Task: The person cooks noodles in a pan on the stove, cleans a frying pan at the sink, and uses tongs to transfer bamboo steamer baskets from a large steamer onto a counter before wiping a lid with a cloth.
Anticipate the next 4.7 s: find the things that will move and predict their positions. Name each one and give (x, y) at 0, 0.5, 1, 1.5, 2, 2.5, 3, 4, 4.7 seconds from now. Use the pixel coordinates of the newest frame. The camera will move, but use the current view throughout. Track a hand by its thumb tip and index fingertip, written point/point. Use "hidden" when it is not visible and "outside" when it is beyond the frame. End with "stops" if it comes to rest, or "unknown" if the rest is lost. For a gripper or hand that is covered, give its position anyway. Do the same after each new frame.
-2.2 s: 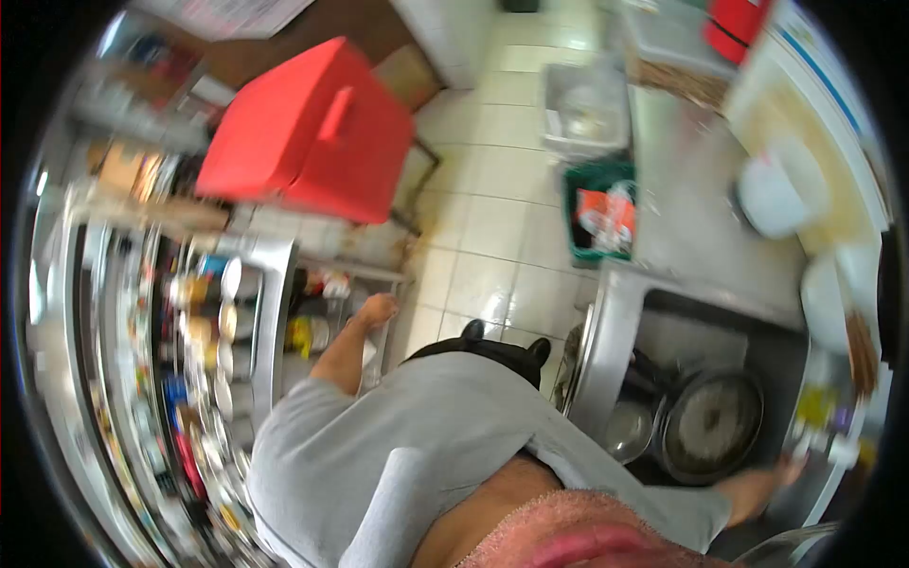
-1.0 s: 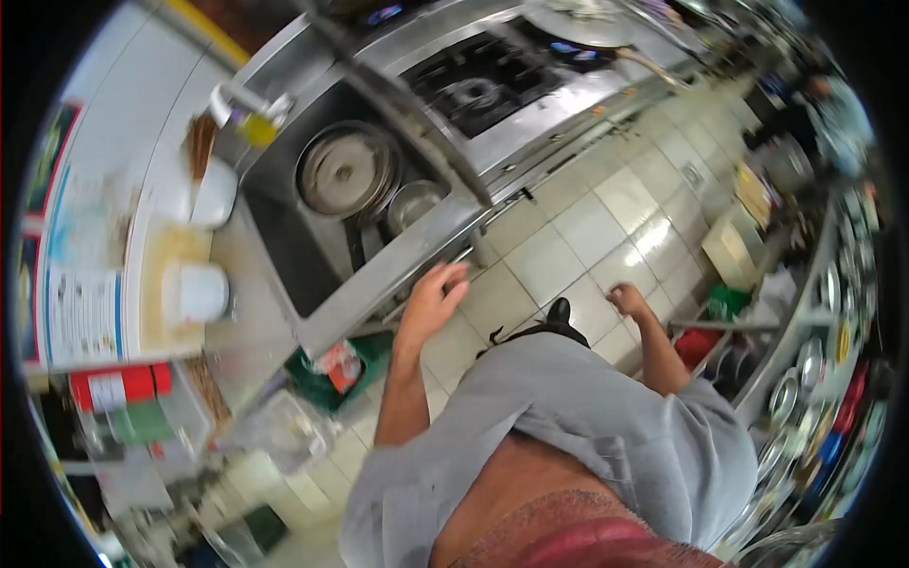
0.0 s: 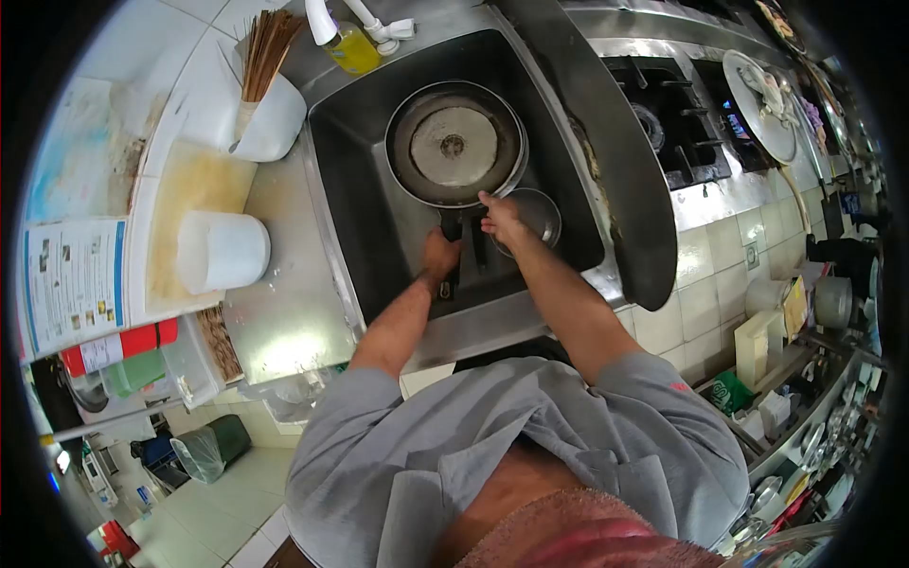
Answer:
dark frying pan with black handle: (453, 143) (453, 141) (443, 135) (440, 135) (442, 136) (443, 136) (443, 135) (449, 143) (639, 292)
left hand: (465, 239)/(447, 229) (475, 233)/(469, 231) (459, 237)/(448, 235) (458, 239)/(448, 237) (459, 242)/(448, 237) (458, 242)/(449, 236) (460, 242)/(448, 240) (455, 293)/(447, 287) (586, 563)/outside
right hand: (475, 190)/(482, 198) (474, 186)/(481, 177) (491, 141)/(525, 136) (389, 24)/(396, 28) (400, 46)/(405, 15) (401, 42)/(404, 15) (461, 77)/(497, 66) (487, 189)/(498, 174) (702, 402)/(703, 329)

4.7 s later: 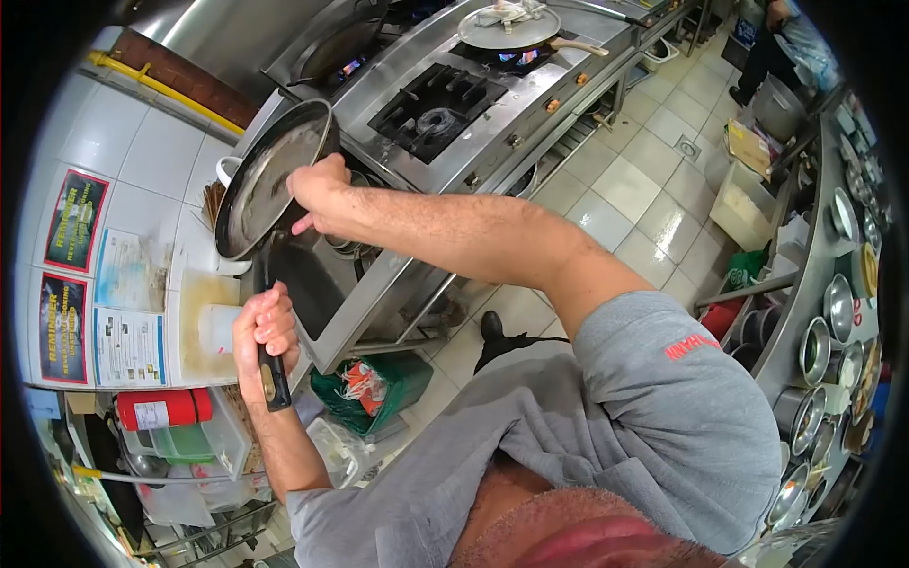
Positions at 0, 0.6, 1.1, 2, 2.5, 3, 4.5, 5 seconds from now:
dark frying pan with black handle: (276, 180) (405, 72) (433, 99) (426, 96) stops
black long-neck lighter: hidden hidden hidden hidden hidden hidden (480, 93) (607, 36)
stove burner knob: (472, 179) hidden hidden hidden hidden hidden (503, 172) hidden
left hand: (266, 286)/(265, 295) (431, 127)/(423, 131) (477, 126)/(470, 129) (459, 130)/(482, 128) (595, 189)/(595, 195) (578, 188)/(569, 191) (489, 176)/(502, 173) (542, 267)/(546, 277)
right hand: (296, 182)/(317, 166) (440, 63)/(439, 60) (468, 89)/(469, 85) (742, 48)/(746, 41) unknown

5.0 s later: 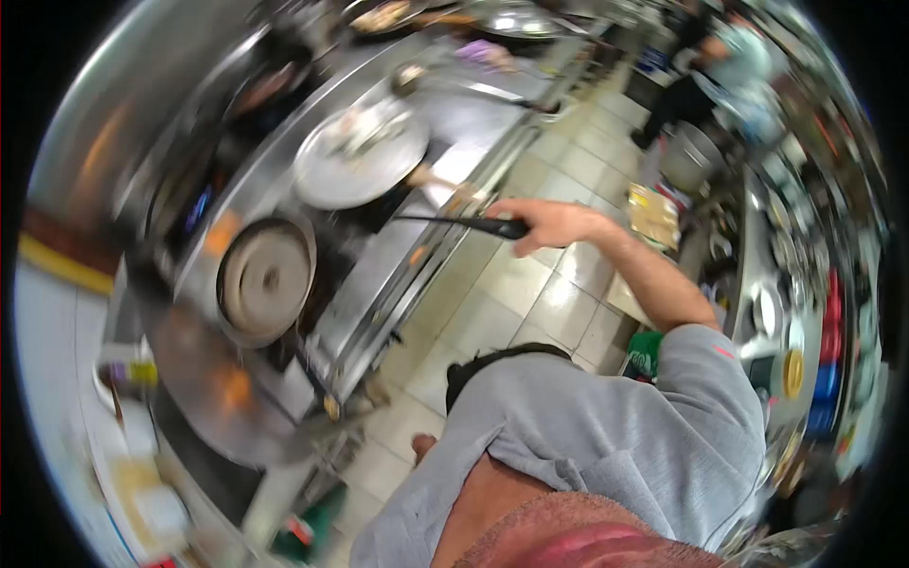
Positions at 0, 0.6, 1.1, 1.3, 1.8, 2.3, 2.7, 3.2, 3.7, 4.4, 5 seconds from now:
long metal tongs: hidden hidden hidden hidden (770, 145) (774, 144) (762, 122) (750, 90) (713, 41) outside outside

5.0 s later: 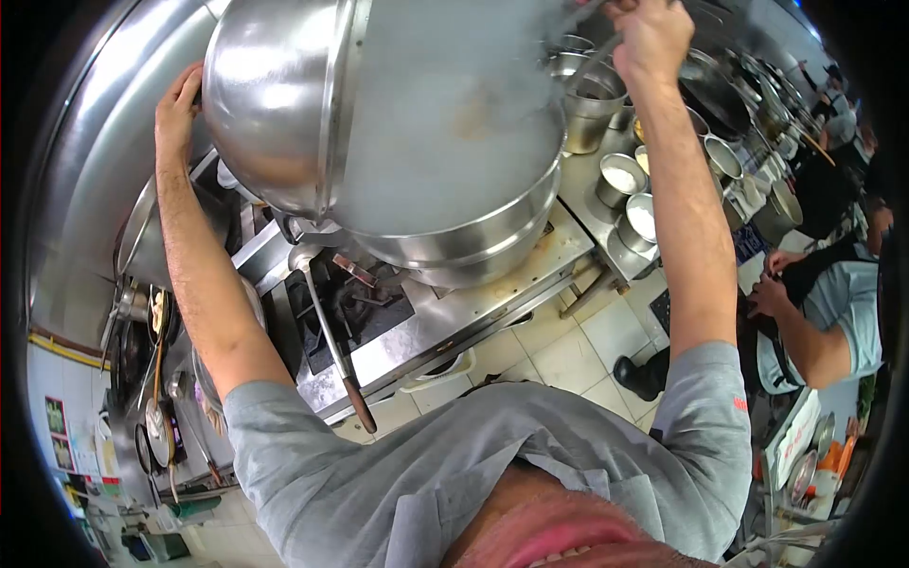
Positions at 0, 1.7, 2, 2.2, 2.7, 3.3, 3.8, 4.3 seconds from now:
long metal tongs: (604, 35) hidden outside (709, 101) outside outside hidden hidden
large domed steel steamer lid: (281, 102) (275, 115) (284, 104) (336, 77) (468, 101) hidden hidden hidden
bamboo steamer basket with food: hidden (374, 140) (423, 89) (547, 117) (611, 524) outside outside hidden
left hand: (197, 67)/(204, 59) (174, 100)/(181, 93) (182, 86)/(192, 79) (214, 48)/(221, 41) (440, 18)/(436, 14) outside outside outside

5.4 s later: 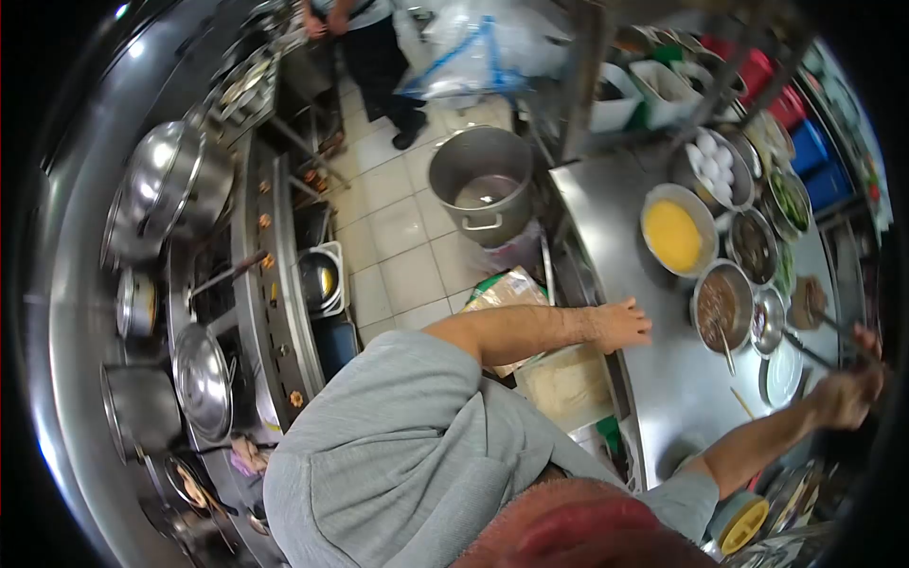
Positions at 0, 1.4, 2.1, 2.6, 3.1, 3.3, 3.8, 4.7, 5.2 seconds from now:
long metal tongs: (838, 348) hidden hidden hidden (142, 167) (140, 168) (140, 161) (200, 52) (293, 15)
large domed steel steamer lid: (159, 173) hidden hidden (126, 231) (128, 240) (129, 239) (119, 232) (155, 170) (159, 173)
bamboo steamer basket with food: hidden hidden hidden hidden (140, 183) (140, 183) (140, 183) (192, 85) (293, 85)

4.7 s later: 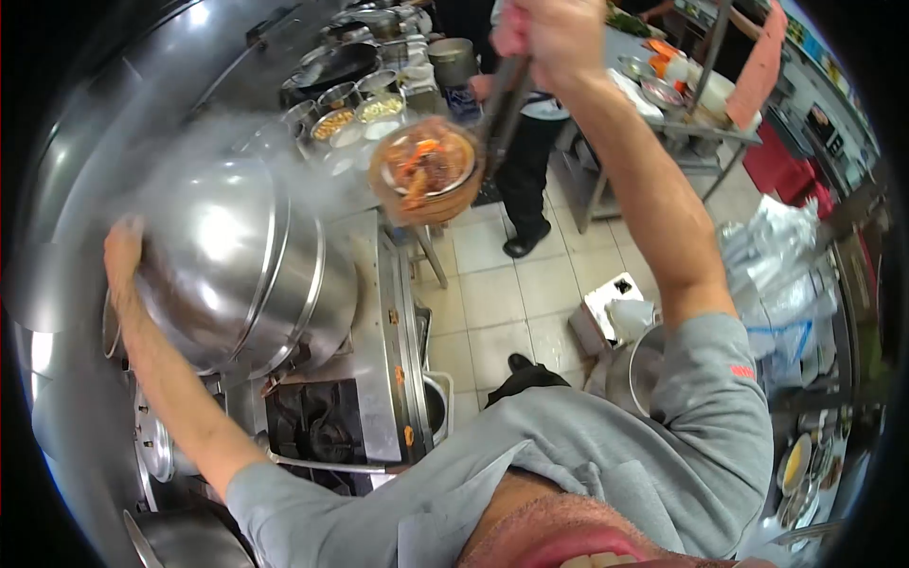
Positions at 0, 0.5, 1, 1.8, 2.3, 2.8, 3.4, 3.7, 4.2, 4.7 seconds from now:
long metal tongs: (508, 88) (840, 405) hidden hidden hidden hidden hidden (806, 522) (658, 183) (366, 32)
large domed steel steamer lid: (213, 256) (228, 285) (228, 285) (228, 285) (228, 285) (228, 285) (228, 285) (228, 285) (233, 248) (201, 259)
bamboo steamer basket with food: (426, 170) (714, 379) outside hidden hidden (801, 548) (801, 548) hidden hidden hidden
left hand: (136, 217)/(129, 218) (288, 99)/(268, 72) (765, 529)/(787, 507) (738, 545)/(757, 540) (738, 542)/(757, 538) (739, 540)/(758, 536) (725, 471)/(739, 443) (294, 236)/(283, 203) (151, 220)/(142, 220) (116, 233)/(116, 241)
right hand: outside (848, 370)/(837, 375) unknown

